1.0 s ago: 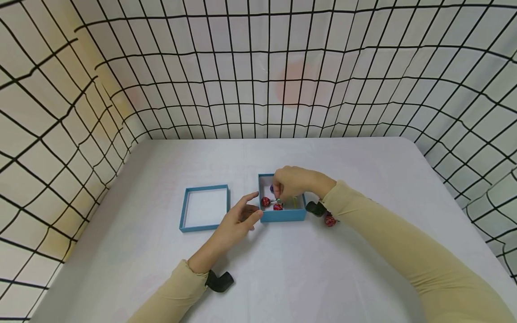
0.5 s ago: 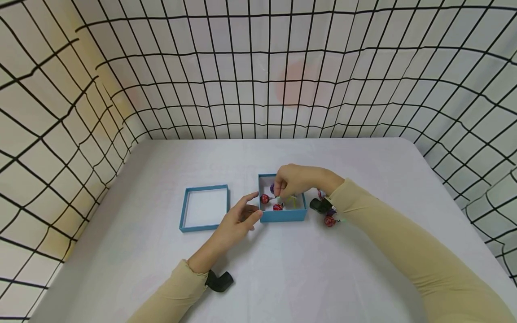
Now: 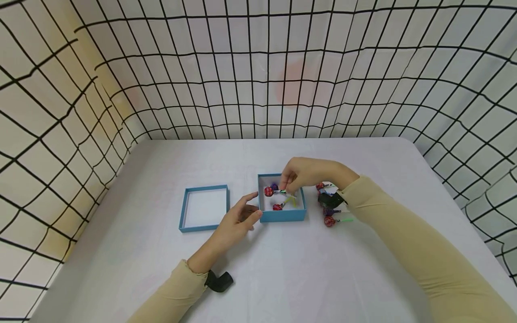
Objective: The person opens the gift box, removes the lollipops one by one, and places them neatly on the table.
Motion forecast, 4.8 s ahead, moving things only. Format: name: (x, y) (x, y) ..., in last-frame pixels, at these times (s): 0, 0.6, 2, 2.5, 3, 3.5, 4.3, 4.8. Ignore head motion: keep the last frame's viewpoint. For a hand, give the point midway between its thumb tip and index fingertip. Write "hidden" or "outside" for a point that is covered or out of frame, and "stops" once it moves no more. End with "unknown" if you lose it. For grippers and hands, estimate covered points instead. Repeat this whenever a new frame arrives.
red lollipop with green stick: (269, 191) (288, 184) (344, 182) (348, 187) stops
right hand: (289, 191) (308, 184) (362, 182) (366, 186) (364, 185) (365, 186) (363, 184) (353, 173)

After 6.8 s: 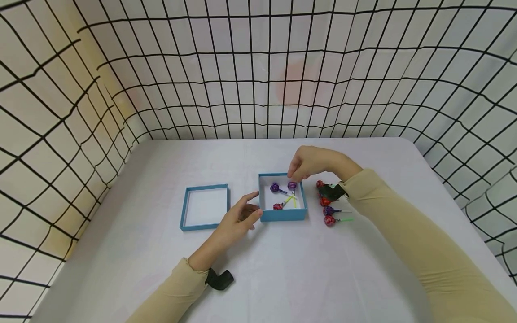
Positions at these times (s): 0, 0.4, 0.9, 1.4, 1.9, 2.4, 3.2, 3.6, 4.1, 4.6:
dark purple lollipop: (275, 188) (275, 188) (275, 188) (275, 188) (275, 190) (268, 197) (268, 196) (269, 188) (288, 176) (312, 177)
right hand: (295, 179) (291, 183) (288, 188) (287, 193) (286, 195) (282, 199) (281, 197) (282, 189) (301, 178) (325, 179)

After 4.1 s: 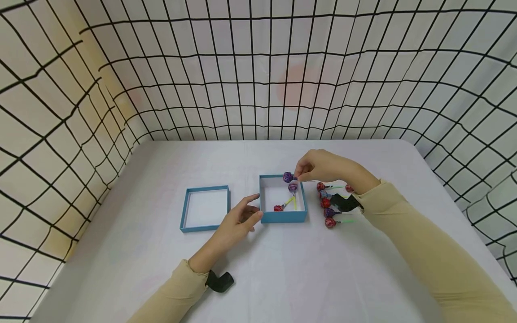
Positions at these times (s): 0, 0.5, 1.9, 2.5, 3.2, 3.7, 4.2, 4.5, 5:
dark purple lollipop: (288, 178) (313, 178) (352, 191) (355, 196) stops
right hand: (302, 180) (326, 181) (362, 194) stops

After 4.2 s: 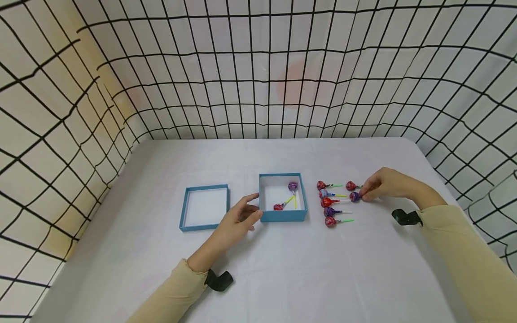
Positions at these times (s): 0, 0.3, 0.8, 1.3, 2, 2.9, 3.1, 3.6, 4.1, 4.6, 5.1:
red lollipop with yellow stick: (278, 207) (278, 207) (278, 207) (278, 207) (278, 207) (278, 207) (278, 207) (277, 207) (273, 207) (269, 204) (268, 202)
right hand: (364, 197) (363, 196) (363, 195) (360, 187) (329, 177) (292, 189) (290, 193) (285, 205) (285, 203) stops

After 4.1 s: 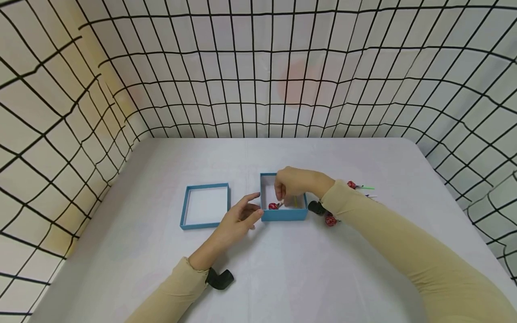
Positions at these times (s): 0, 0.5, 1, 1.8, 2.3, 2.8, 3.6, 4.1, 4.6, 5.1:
red lollipop with yellow stick: (273, 206) (269, 203) (268, 201) (267, 197) (269, 187) (291, 180) (330, 187) (348, 195) (357, 202) (358, 207)
right hand: (286, 203) (283, 203) (282, 202) (282, 199) (285, 191) (306, 184) (344, 191) (361, 199) (369, 205) (370, 208)

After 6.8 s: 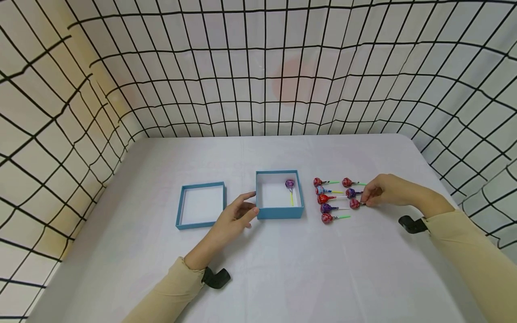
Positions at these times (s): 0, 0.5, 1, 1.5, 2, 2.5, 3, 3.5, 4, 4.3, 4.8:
purple lollipop with yellow stick: (290, 183) (290, 183) (290, 183) (290, 183) (290, 183) (290, 183) (290, 183) (290, 183) (282, 186) (277, 188) (272, 187)
right hand: (367, 204) (366, 199) (350, 185) (322, 179) (300, 179) (295, 182) (291, 181) (283, 179) (281, 185) (277, 186) (273, 184)

